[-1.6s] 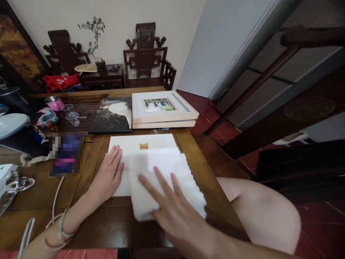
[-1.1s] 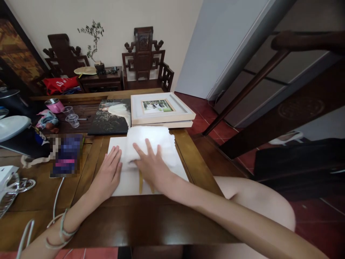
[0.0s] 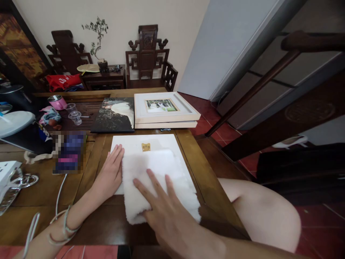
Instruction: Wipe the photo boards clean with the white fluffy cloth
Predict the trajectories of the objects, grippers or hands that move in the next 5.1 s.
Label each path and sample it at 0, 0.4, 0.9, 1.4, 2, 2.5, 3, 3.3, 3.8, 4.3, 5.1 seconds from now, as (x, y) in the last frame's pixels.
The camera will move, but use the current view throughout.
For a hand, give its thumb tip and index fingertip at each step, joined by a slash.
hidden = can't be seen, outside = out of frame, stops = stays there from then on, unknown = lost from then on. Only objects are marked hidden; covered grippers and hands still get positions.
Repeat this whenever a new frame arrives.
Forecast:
white fluffy cloth: (156, 185) (146, 150) (150, 163) (129, 136) (188, 180) (172, 138) (190, 168) (174, 137) (189, 174) (181, 155) (165, 163)
left hand: (121, 163)/(127, 149) (116, 155)/(119, 145) (118, 155)/(122, 147) (124, 162)/(127, 150) stops
right hand: (143, 219)/(142, 220) (132, 174)/(125, 166) (149, 191)/(134, 182) (124, 144)/(123, 150) (197, 208)/(172, 206) (180, 152)/(163, 154) (204, 192)/(180, 193) (180, 145)/(164, 145) (204, 202)/(177, 199) (188, 181)/(168, 179) (157, 190)/(147, 187)

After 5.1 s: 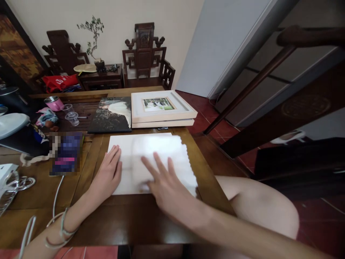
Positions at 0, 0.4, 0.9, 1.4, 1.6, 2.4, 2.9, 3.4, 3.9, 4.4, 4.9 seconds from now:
white fluffy cloth: (162, 163) (158, 157) (158, 186) (155, 166) (161, 184) (153, 170) (140, 181) (133, 139) (163, 137) (133, 135) (186, 178)
left hand: (122, 162)/(124, 149) (121, 162)/(123, 148) (121, 163)/(124, 150) (120, 163)/(123, 150) (121, 163)/(124, 150) (119, 163)/(123, 150) (103, 151)/(109, 142) (120, 160)/(124, 149) stops
right hand: (154, 189)/(145, 186) (154, 184)/(142, 178) (139, 217)/(140, 216) (139, 189)/(136, 185) (144, 215)/(146, 217) (142, 199)/(137, 192) (121, 208)/(123, 202) (127, 153)/(121, 154) (161, 150)/(151, 149) (130, 145)/(124, 150) (190, 203)/(169, 199)

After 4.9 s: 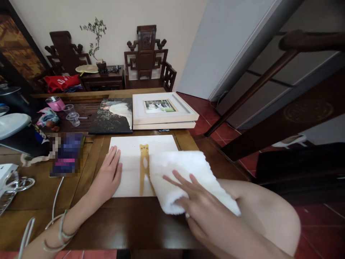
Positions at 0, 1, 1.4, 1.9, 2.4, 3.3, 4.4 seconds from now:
white fluffy cloth: (187, 181) (180, 161) (181, 165) (172, 143) (190, 189) (193, 195) (153, 147)
right hand: (191, 207)/(169, 203) (183, 185)/(165, 182) (185, 183)/(168, 182) (180, 162)/(163, 162) (199, 219)/(180, 221) (206, 225)/(184, 228) (147, 173)/(137, 166)

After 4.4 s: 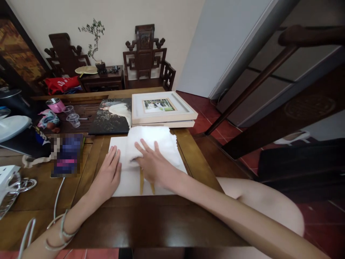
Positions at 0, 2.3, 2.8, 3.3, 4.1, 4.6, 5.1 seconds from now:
white fluffy cloth: (153, 147) (125, 139) (168, 141) (179, 156) (177, 154) (183, 168) (169, 138)
left hand: (121, 164)/(121, 150) (124, 165)/(128, 153) (123, 166)/(125, 153) stops
right hand: (146, 172)/(137, 165) (120, 147)/(118, 153) (167, 143)/(155, 144) (190, 174)/(172, 179) (189, 177)/(174, 179) (198, 191)/(173, 189) (176, 149)/(160, 147)

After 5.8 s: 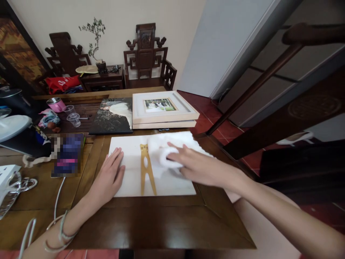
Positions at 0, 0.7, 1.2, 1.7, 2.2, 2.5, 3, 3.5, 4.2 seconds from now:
white fluffy cloth: (177, 150) (194, 192) (175, 146) (183, 165) (175, 188) (166, 164) (170, 197) (154, 149) (147, 151)
right hand: (187, 167)/(166, 165) (207, 218)/(188, 224) (185, 166)/(164, 163) (198, 188)/(170, 184) (176, 217)/(156, 215) (168, 187)/(144, 179) (161, 224)/(148, 224) (147, 172)/(130, 161) (143, 172)/(127, 163)

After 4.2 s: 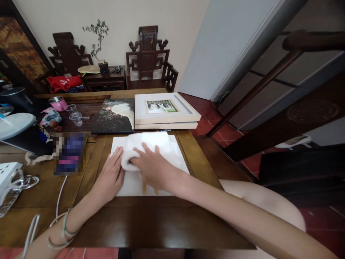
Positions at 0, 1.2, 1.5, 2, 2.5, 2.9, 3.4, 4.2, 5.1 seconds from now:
white fluffy cloth: (149, 151) (148, 189) (150, 147) (145, 138) (188, 170) (174, 139) (195, 186) (191, 177) (193, 183)
left hand: (124, 167)/(127, 151) (111, 154)/(116, 144) (125, 163)/(128, 152) (127, 166)/(129, 154) stops
right hand: (145, 171)/(129, 163) (136, 217)/(125, 206) (147, 158)/(134, 155) (139, 140)/(133, 142) (204, 191)/(182, 191) (185, 150)/(173, 151) (223, 215)/(185, 209) (215, 201)/(183, 197) (217, 209)/(185, 207)

